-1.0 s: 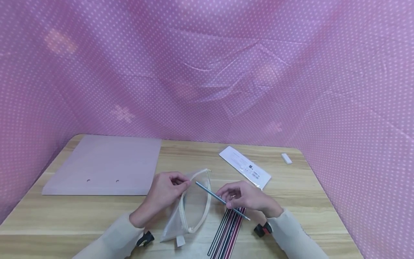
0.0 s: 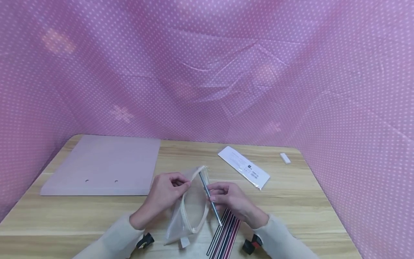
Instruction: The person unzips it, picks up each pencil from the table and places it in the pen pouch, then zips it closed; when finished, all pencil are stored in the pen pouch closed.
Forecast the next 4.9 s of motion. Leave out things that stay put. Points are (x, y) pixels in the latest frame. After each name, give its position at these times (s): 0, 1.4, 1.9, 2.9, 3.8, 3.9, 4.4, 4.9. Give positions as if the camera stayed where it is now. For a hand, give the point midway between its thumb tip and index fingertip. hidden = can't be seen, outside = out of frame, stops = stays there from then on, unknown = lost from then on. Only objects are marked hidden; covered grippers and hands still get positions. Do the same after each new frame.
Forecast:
teal striped pencil: (210, 199) (197, 204) hidden hidden hidden hidden hidden hidden
right hand: (204, 193) (192, 194) (192, 196) (201, 187) (220, 176) (221, 176) (216, 193) (214, 217)

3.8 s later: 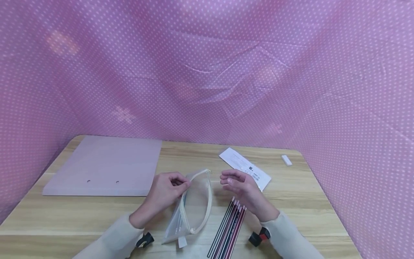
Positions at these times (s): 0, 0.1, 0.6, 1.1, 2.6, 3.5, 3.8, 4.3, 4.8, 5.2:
black striped pencil: (220, 229) (220, 229) (220, 229) (220, 229) (220, 230) (218, 219) (217, 207) (223, 207) (218, 209) (214, 204)
right hand: (221, 177) (222, 178) (217, 195) (215, 218) (219, 224) (217, 217) (217, 209) (216, 204) (210, 203) (207, 196)

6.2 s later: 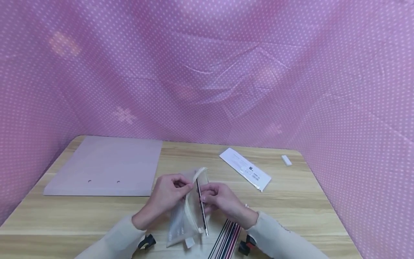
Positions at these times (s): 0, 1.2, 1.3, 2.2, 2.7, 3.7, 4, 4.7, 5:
black striped pencil: (202, 206) (190, 204) (189, 203) hidden hidden hidden hidden hidden hidden
right hand: (196, 195) (197, 187) (197, 187) (217, 183) (228, 182) (228, 226) (229, 225) (225, 219) (224, 217)

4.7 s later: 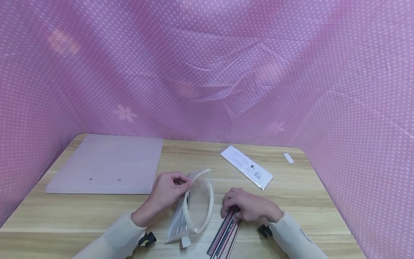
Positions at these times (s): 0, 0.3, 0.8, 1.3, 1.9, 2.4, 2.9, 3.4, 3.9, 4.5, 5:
dark striped pencil: (221, 228) (221, 227) (222, 227) (221, 223) (220, 199) (223, 199) (218, 200) (207, 200) (199, 197) (196, 204) (192, 202)
right hand: (226, 217) (225, 216) (225, 215) (223, 212) (222, 200) (219, 199) (213, 198) (202, 194) (196, 193) (193, 194) (198, 188)

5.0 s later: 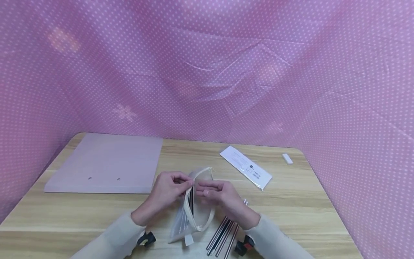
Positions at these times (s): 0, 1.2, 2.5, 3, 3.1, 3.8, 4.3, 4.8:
right hand: (197, 187) (224, 178) (219, 215) (219, 217) stops

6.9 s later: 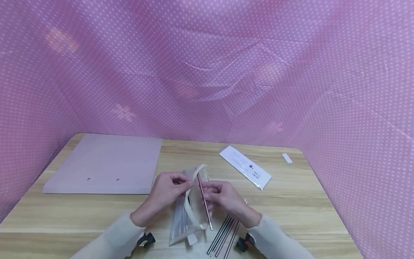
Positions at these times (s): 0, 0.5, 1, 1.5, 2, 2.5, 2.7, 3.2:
red striped pencil: (205, 201) (201, 202) (199, 204) (200, 203) (202, 205) (206, 200) (205, 196) (199, 195)
right hand: (199, 191) (193, 190) (191, 191) (193, 193) (191, 196) (197, 189) (197, 187) (194, 186)

